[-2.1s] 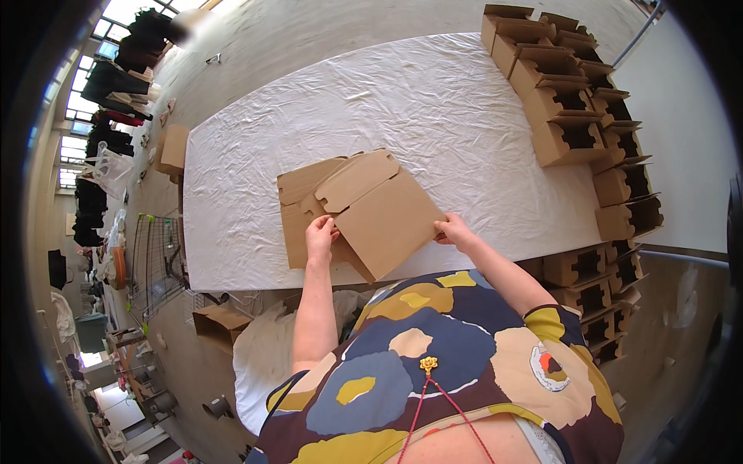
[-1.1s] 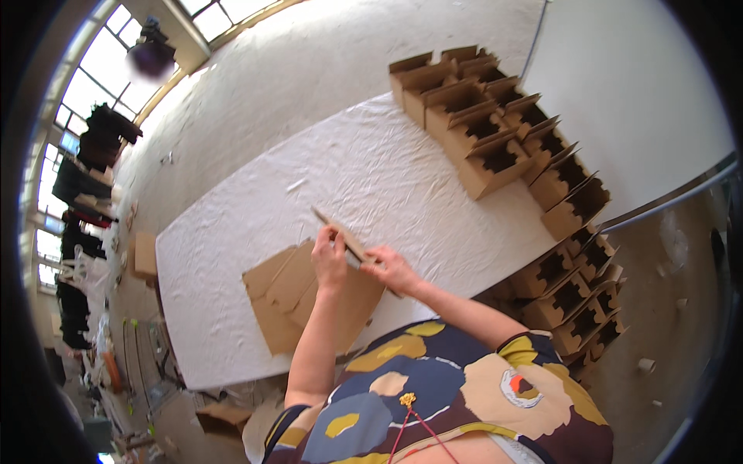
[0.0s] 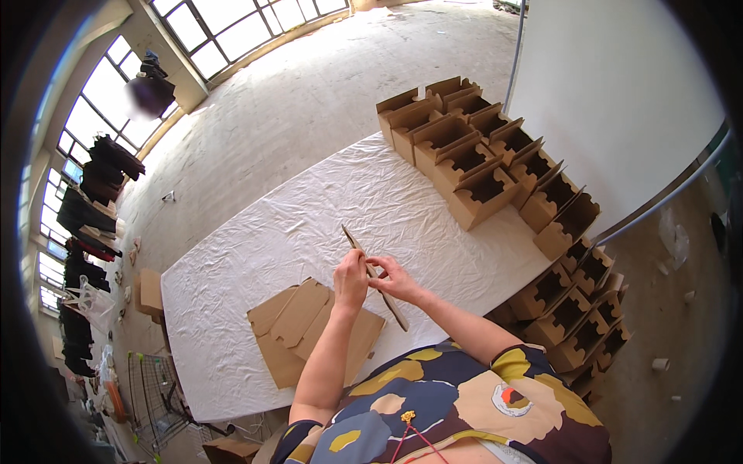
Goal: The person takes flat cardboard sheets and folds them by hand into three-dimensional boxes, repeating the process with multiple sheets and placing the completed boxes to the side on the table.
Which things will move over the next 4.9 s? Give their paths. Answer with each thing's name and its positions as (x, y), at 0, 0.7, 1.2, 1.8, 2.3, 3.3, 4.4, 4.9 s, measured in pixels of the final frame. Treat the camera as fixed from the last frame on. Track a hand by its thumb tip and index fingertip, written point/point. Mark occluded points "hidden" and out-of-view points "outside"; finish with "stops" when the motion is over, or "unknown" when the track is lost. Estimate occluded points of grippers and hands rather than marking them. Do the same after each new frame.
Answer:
brown cardboard folding box: (375, 278) (365, 286) (395, 293) (391, 285) (391, 283) (391, 279) (397, 281) (400, 281)
left hand: (361, 256)/(362, 256) (351, 273)/(348, 270) (380, 313)/(379, 308) (371, 299)/(367, 281) (398, 319)/(404, 313) (410, 306)/(416, 289) (393, 311)/(394, 303) (389, 298)/(387, 286)
right hand: (364, 281)/(365, 259) (374, 284)/(373, 277) (406, 262)/(410, 257) (411, 260)/(409, 253) (408, 260)/(407, 252) (407, 261)/(405, 251) (433, 252)/(430, 249) (433, 251)/(431, 252)

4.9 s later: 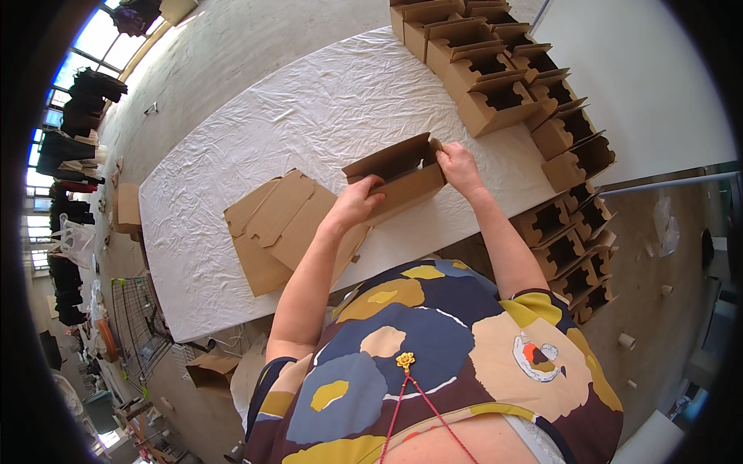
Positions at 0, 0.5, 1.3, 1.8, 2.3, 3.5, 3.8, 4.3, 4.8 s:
brown cardboard folding box: (397, 177) (397, 176) (413, 175) (402, 170) (401, 165) (410, 180) (402, 178) (405, 185) (405, 188)
left hand: (384, 195)/(382, 182) (382, 199)/(378, 195) (382, 177)/(381, 163) (441, 215)/(428, 199) (436, 208)/(429, 203) (388, 186)/(392, 155) (380, 185)/(386, 154) (379, 184)/(376, 162) (365, 206)/(372, 190)
right hand: (438, 150)/(435, 151) (438, 152)/(436, 152) (440, 184)/(452, 173) (441, 176)/(450, 179) (441, 168)/(446, 173) (404, 221)/(419, 217) (435, 175)/(444, 151) (441, 192)/(444, 185) (439, 201)/(440, 196)

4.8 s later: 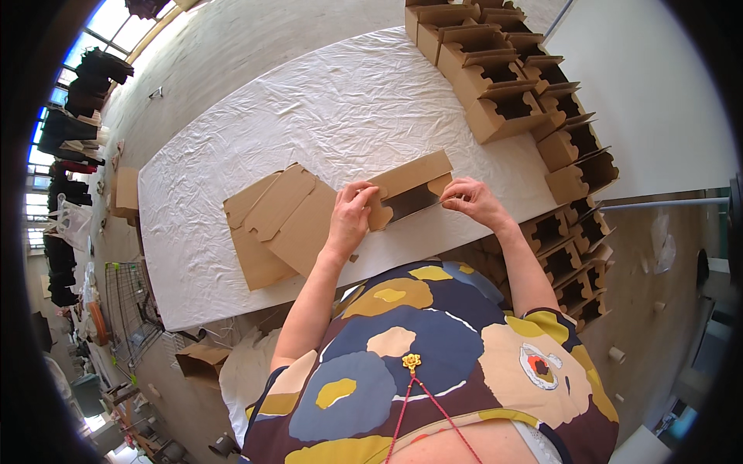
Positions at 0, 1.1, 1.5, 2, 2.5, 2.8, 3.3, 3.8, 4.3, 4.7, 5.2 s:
left hand: (367, 206)/(375, 190) (370, 189)/(352, 167) (371, 171)/(362, 146) (372, 170)/(363, 146) (391, 168)/(397, 147) (418, 202)/(420, 189) (416, 217)/(412, 203) (413, 221)/(411, 205) (421, 215)/(413, 203) (419, 209)/(410, 200) (418, 205)/(413, 195)
right hand: (442, 206)/(444, 201) (427, 181)/(448, 151) (421, 204)/(447, 175) (420, 204)/(450, 165) (427, 206)/(460, 171) (434, 198)/(454, 170) (428, 212)/(418, 208) (425, 221)/(416, 217) (435, 215)/(428, 210) (442, 225)/(439, 214) (441, 225)/(440, 216)

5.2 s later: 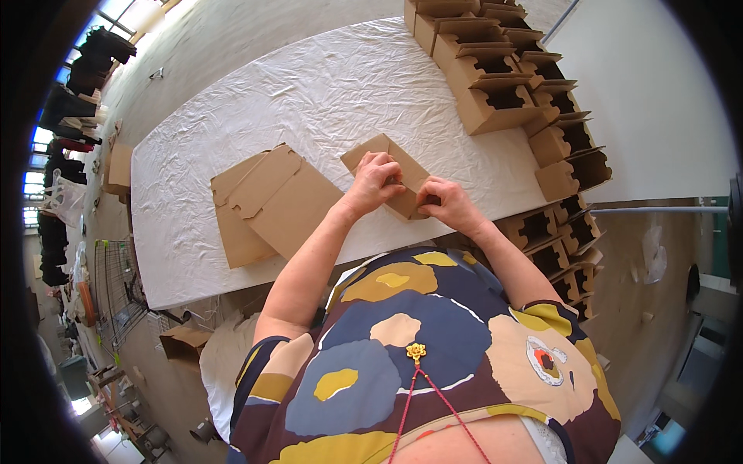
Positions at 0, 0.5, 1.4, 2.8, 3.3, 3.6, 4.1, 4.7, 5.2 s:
brown cardboard folding box: (389, 175) (391, 176) (394, 179) (402, 152) (408, 149) (403, 152) (407, 150) (401, 149) (402, 180)
left hand: (400, 189)/(395, 178) (400, 197)/(403, 185) (373, 161)/(354, 137) (420, 170)/(420, 160) (372, 131)/(359, 110) (369, 132)/(360, 120) (377, 125)/(369, 115) (323, 145)/(336, 131) (342, 167)/(349, 155)
right hand: (422, 210)/(422, 201) (420, 205)/(419, 197) (435, 193)/(451, 173) (432, 181)/(438, 158) (452, 147)/(458, 128) (428, 146)/(447, 121) (430, 142)/(452, 118) (472, 137)/(457, 135) (454, 160)/(443, 154)

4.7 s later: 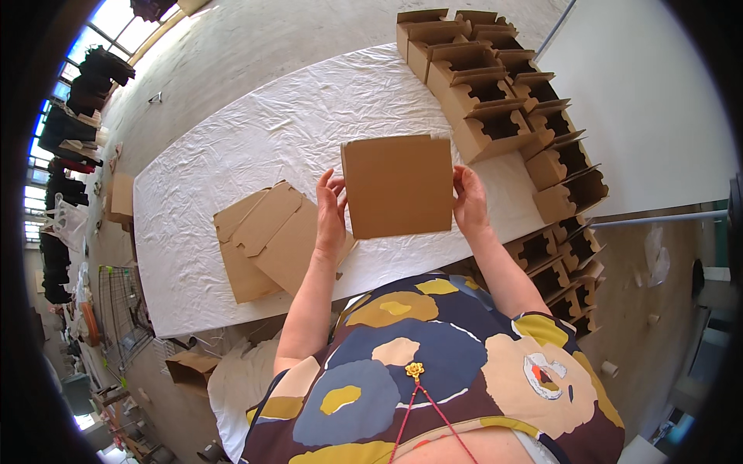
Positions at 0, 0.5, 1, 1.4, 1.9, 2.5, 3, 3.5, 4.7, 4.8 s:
brown cardboard folding box: (398, 187) (401, 215) (399, 196) (397, 197) (396, 197) (396, 199) (401, 198) (409, 199) (398, 212) (400, 212)
left hand: (322, 188)/(333, 170) (342, 206)/(348, 191) (366, 189)/(357, 175) (355, 188)/(353, 174) (372, 198)/(354, 178) (371, 198)/(356, 180) (374, 196)/(363, 179) (344, 161)/(332, 153) (394, 211)/(383, 186) (393, 211)/(384, 186)
right hand: (469, 170)/(454, 168) (451, 193)/(440, 186) (430, 176)/(436, 167) (431, 177)/(434, 168) (434, 175)/(431, 169) (422, 193)/(430, 173) (430, 191)/(435, 166) (434, 217)/(433, 190) (417, 236)/(424, 203) (414, 235)/(425, 200)

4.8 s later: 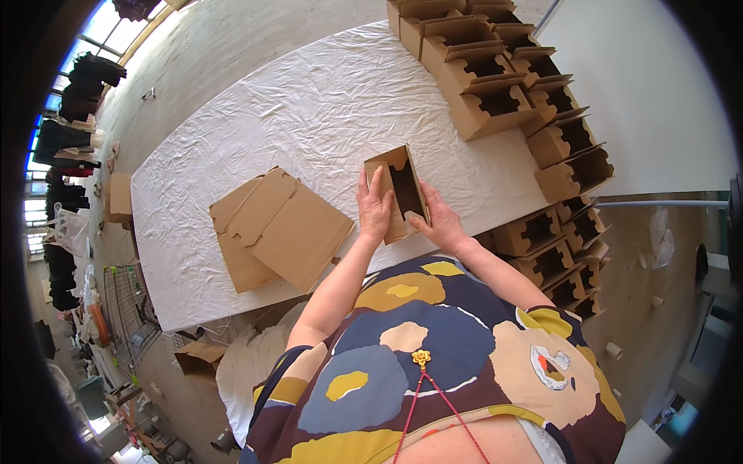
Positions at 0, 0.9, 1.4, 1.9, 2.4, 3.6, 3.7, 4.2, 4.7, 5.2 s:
brown cardboard folding box: (397, 193) (398, 194) (395, 193) (395, 194) (482, 196) (507, 141) stops
brown cardboard folding box: (289, 226) (289, 226) (289, 226) (289, 226) (289, 226) (289, 226) (289, 226) (291, 227) (295, 217) (330, 202)
left hand: (390, 193)/(380, 167) (385, 182)/(367, 159) (377, 175)/(360, 154) (366, 201)/(363, 195) (441, 195)/(440, 181) (288, 240)/(277, 235) (270, 253)/(258, 251) (272, 246)/(263, 244) (260, 227)/(267, 225) (309, 194)/(320, 194)
right hand: (412, 217)/(422, 180) (400, 188)/(408, 155) (397, 186)/(402, 154) (406, 213)/(418, 177) (490, 227)/(492, 204) (510, 182)/(503, 180) (486, 189)/(481, 188) (388, 221)/(386, 214) (356, 231)/(354, 208) (328, 235)/(331, 195)

